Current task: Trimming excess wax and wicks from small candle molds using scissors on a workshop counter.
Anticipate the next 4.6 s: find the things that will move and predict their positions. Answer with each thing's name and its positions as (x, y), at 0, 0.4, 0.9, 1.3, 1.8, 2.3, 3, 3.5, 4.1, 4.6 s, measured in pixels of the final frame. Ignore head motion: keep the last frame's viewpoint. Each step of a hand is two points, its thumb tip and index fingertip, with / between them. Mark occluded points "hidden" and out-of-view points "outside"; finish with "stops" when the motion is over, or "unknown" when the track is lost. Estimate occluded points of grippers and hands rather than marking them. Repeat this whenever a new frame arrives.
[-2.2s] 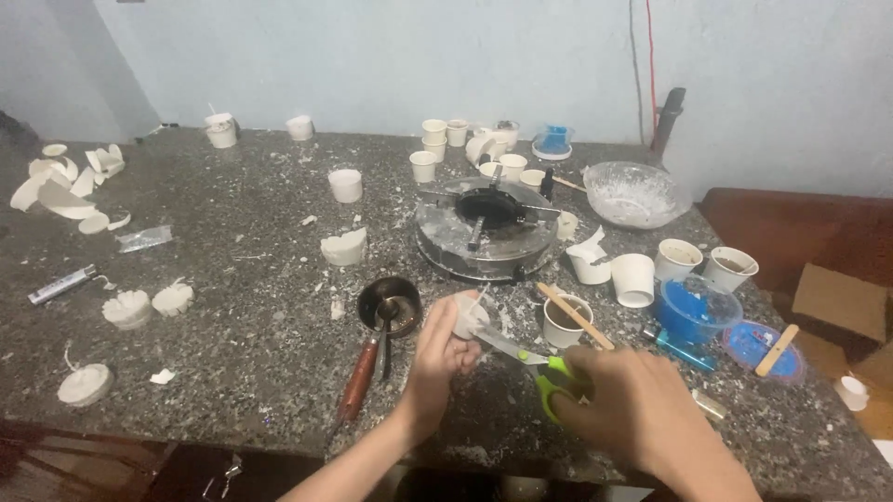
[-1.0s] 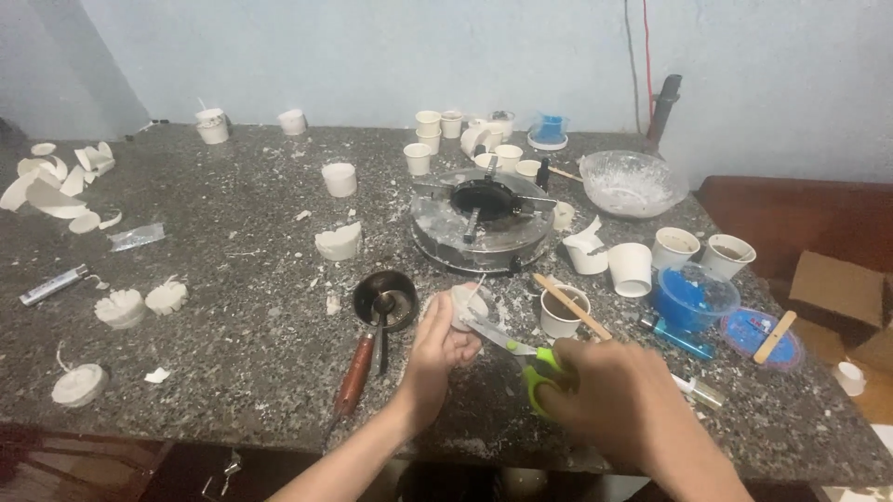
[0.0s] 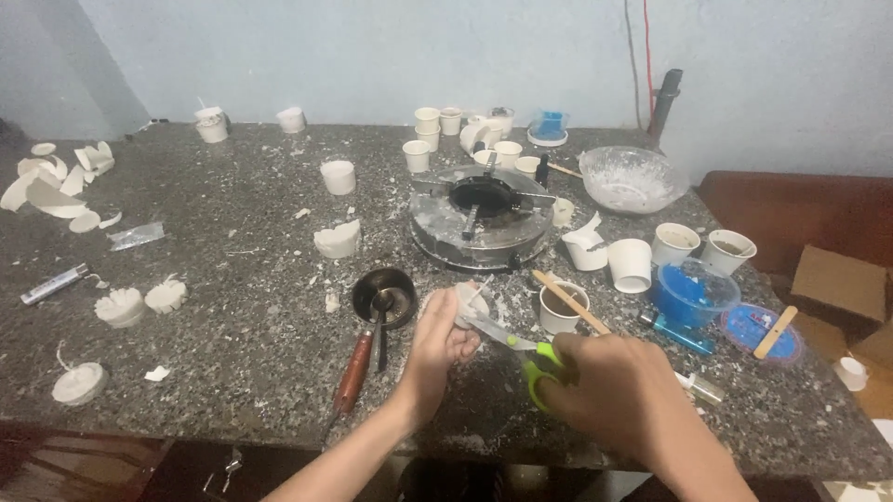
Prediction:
right hand: (538, 377)/(574, 398) (552, 377)/(597, 397) (542, 374)/(573, 401) (565, 378)/(606, 389) (548, 381)/(587, 395) (566, 376)/(611, 390) (552, 371)/(583, 397) (554, 378)/(593, 395) (567, 370)/(608, 381) (548, 372)/(578, 387)

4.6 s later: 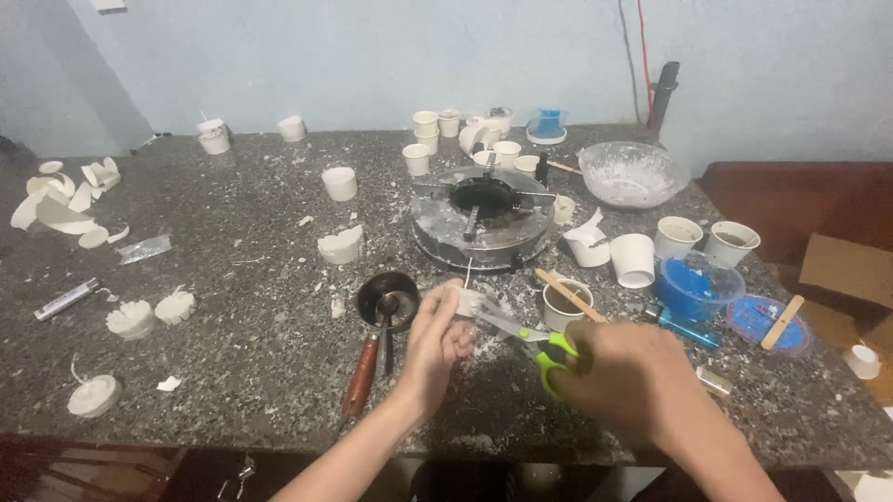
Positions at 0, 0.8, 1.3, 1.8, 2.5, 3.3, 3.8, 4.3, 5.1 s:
small white candle with wick: (469, 303) (470, 309) (469, 308) (474, 311) (455, 299) (487, 298) (392, 240) (439, 278) (474, 306)
green-handled scissors: (530, 336) (525, 337) (529, 342) (539, 339) (569, 298) (588, 324) (558, 315) (545, 327) (552, 347)
left hand: (459, 297)/(470, 287) (461, 298)/(477, 293) (460, 299)/(477, 297) (461, 298)/(484, 297) (437, 289)/(458, 270) (501, 309)/(486, 271) (369, 232)/(416, 224) (422, 259)/(462, 257) (450, 289)/(474, 265)
right hand: (554, 369)/(584, 383) (541, 375)/(579, 389) (545, 374)/(585, 396) (568, 370)/(604, 389) (583, 334)/(605, 372) (596, 350)/(631, 372) (554, 345)/(555, 387) (564, 359)/(595, 390) (579, 390)/(602, 393)

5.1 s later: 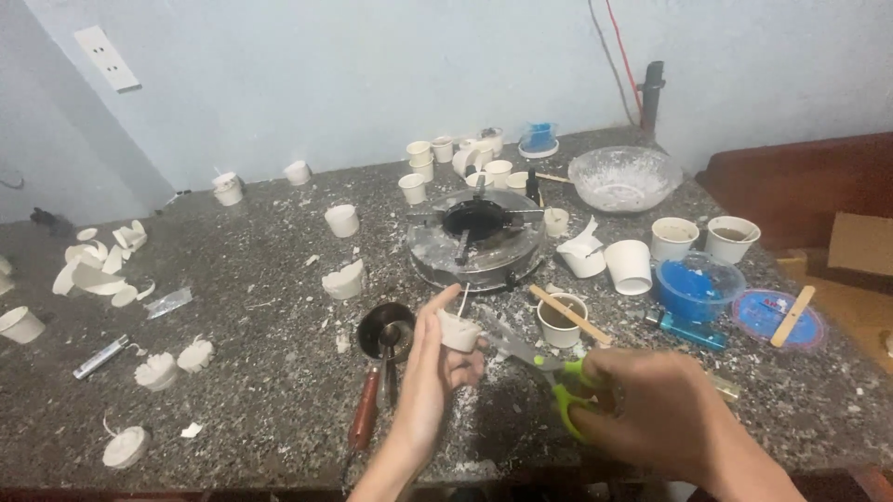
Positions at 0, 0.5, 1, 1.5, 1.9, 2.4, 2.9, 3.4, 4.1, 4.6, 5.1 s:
small white candle with wick: (459, 332) (462, 335) (456, 337) (449, 338) (439, 343) (427, 336) (437, 341) (440, 350) (438, 336) stops
green-handled scissors: (546, 364) (534, 370) (529, 372) (520, 374) (511, 374) (517, 366) (506, 373) (505, 375) (504, 369) (515, 369) (499, 365)
left hand: (431, 318)/(458, 291) (449, 323)/(475, 298) (445, 324)/(474, 305) (437, 325)/(467, 306) (423, 328)/(456, 307) (404, 323)/(433, 301) (423, 323)/(445, 305) (429, 331)/(460, 322) (423, 325)/(449, 307) (421, 327)/(442, 300) (426, 331)/(452, 305)
right hand: (576, 405)/(599, 407) (568, 406)/(603, 418) (562, 407)/(600, 420) (554, 406)/(594, 422) (530, 399)/(575, 428) (526, 390)/(585, 420) (534, 414)/(582, 418) (541, 404)/(584, 418) (526, 405)/(580, 417) (501, 391)/(564, 423) (524, 401)/(569, 419)

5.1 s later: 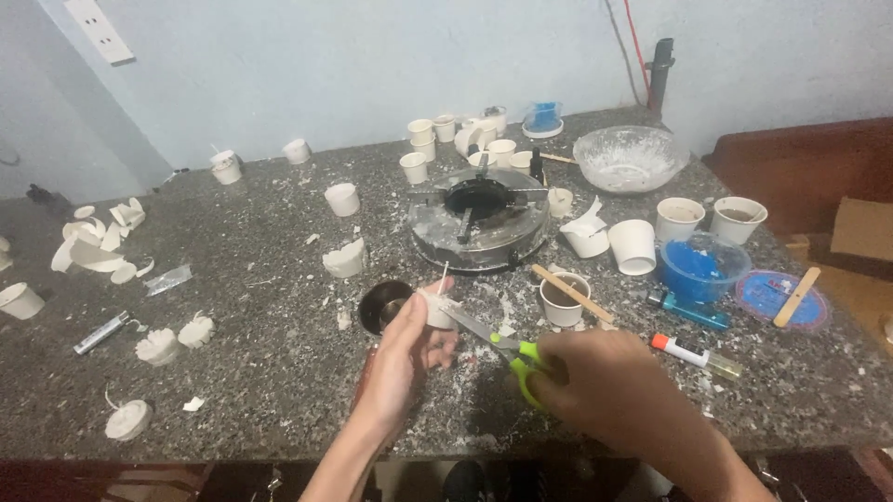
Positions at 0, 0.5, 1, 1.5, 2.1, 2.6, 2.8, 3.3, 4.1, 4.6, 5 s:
small white candle with wick: (440, 310) (430, 297) (427, 292) (428, 291) (419, 287) (428, 293) (424, 291) (432, 293) (431, 291) (429, 292) (433, 300)
green-handled scissors: (502, 342) (498, 351) (486, 345) (482, 345) (483, 357) (487, 354) (498, 343) (501, 346) (490, 356) (494, 343) (487, 354)
left hand: (429, 306)/(455, 282) (421, 298)/(433, 261) (421, 299)/(428, 258) (423, 299)/(430, 254) (416, 299)/(413, 246) (430, 314)/(424, 253) (422, 303)/(419, 253) (437, 313)/(427, 254) (430, 310)/(422, 256) (427, 308)/(426, 261) (418, 304)/(432, 269)
right hand: (527, 378)/(572, 395) (494, 375)/(520, 412) (492, 385)/(540, 410) (494, 375)/(517, 413) (474, 401)/(520, 435) (491, 392)/(501, 417) (503, 379)/(513, 406) (514, 386)/(559, 402) (498, 392)/(556, 419) (513, 373)/(545, 399) (502, 379)/(535, 411)

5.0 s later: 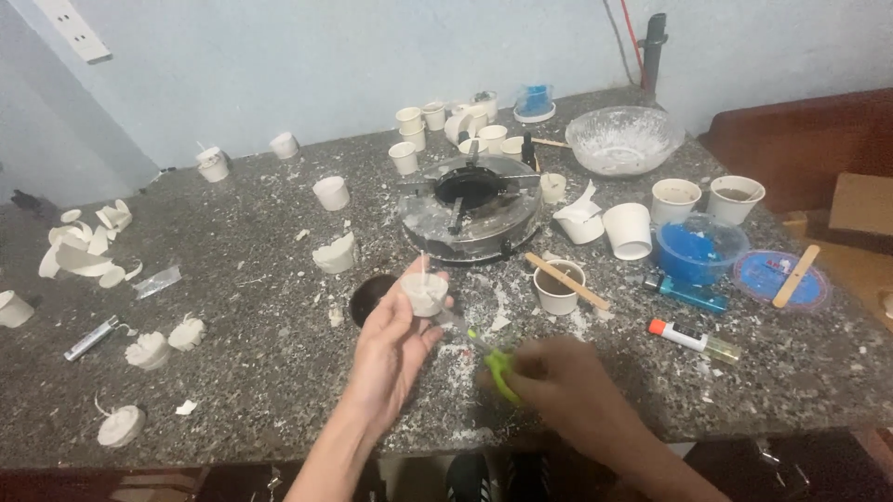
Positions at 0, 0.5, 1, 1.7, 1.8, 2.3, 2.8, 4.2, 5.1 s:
green-handled scissors: (481, 346) (465, 344) (463, 346) (489, 340) (486, 340) (487, 329) (487, 336) (486, 325) (492, 328)
left hand: (408, 298)/(422, 261) (402, 292)/(422, 259) (411, 288)/(431, 258) (413, 284)/(431, 271) (414, 283)/(435, 277) (429, 289)/(445, 276) (431, 299)/(439, 272) (427, 302)/(425, 260) (432, 296)/(440, 265)
right hand: (498, 371)/(532, 402) (471, 372)/(508, 409) (466, 376)/(495, 414) (479, 369)/(524, 407) (486, 370)/(538, 400) (494, 365)/(538, 386) (486, 362)/(506, 388) (499, 355)/(539, 384) (496, 357)/(515, 388)

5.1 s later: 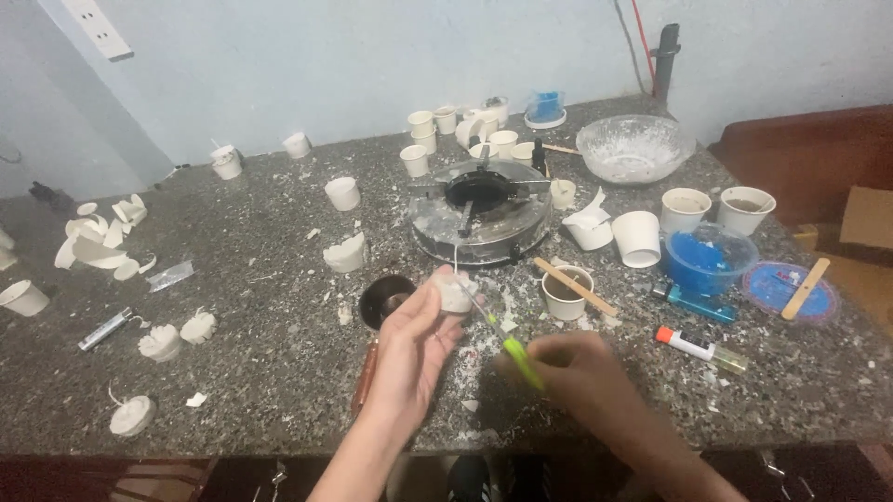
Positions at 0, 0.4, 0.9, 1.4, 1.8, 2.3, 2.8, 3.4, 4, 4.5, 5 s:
small white candle with wick: (452, 291) (446, 289) (415, 281) (425, 281) (446, 296) (433, 290) (425, 284) (431, 291) (432, 286) (445, 293) (431, 282)
green-handled scissors: (501, 330) (497, 336) (503, 324) (498, 326) (509, 311) (504, 327) (506, 332) (501, 327) (496, 338) (520, 314) (494, 349)
left hand: (443, 297)/(451, 267) (426, 291)/(443, 262) (395, 284)/(421, 253) (405, 284)/(432, 255) (429, 298)/(452, 267) (413, 292)/(438, 262) (416, 293)/(420, 257) (423, 301)/(435, 266) (427, 301)/(422, 262) (438, 297)/(440, 264) (441, 308)/(429, 249)
right hand: (504, 360)/(522, 391) (500, 368)/(502, 388) (508, 363)/(552, 380) (506, 368)/(551, 373) (534, 343)/(561, 375) (512, 366)/(557, 381) (506, 369)/(546, 400) (523, 354)/(544, 383) (498, 370)/(501, 393) (551, 334)/(574, 358) (485, 385)/(500, 418)

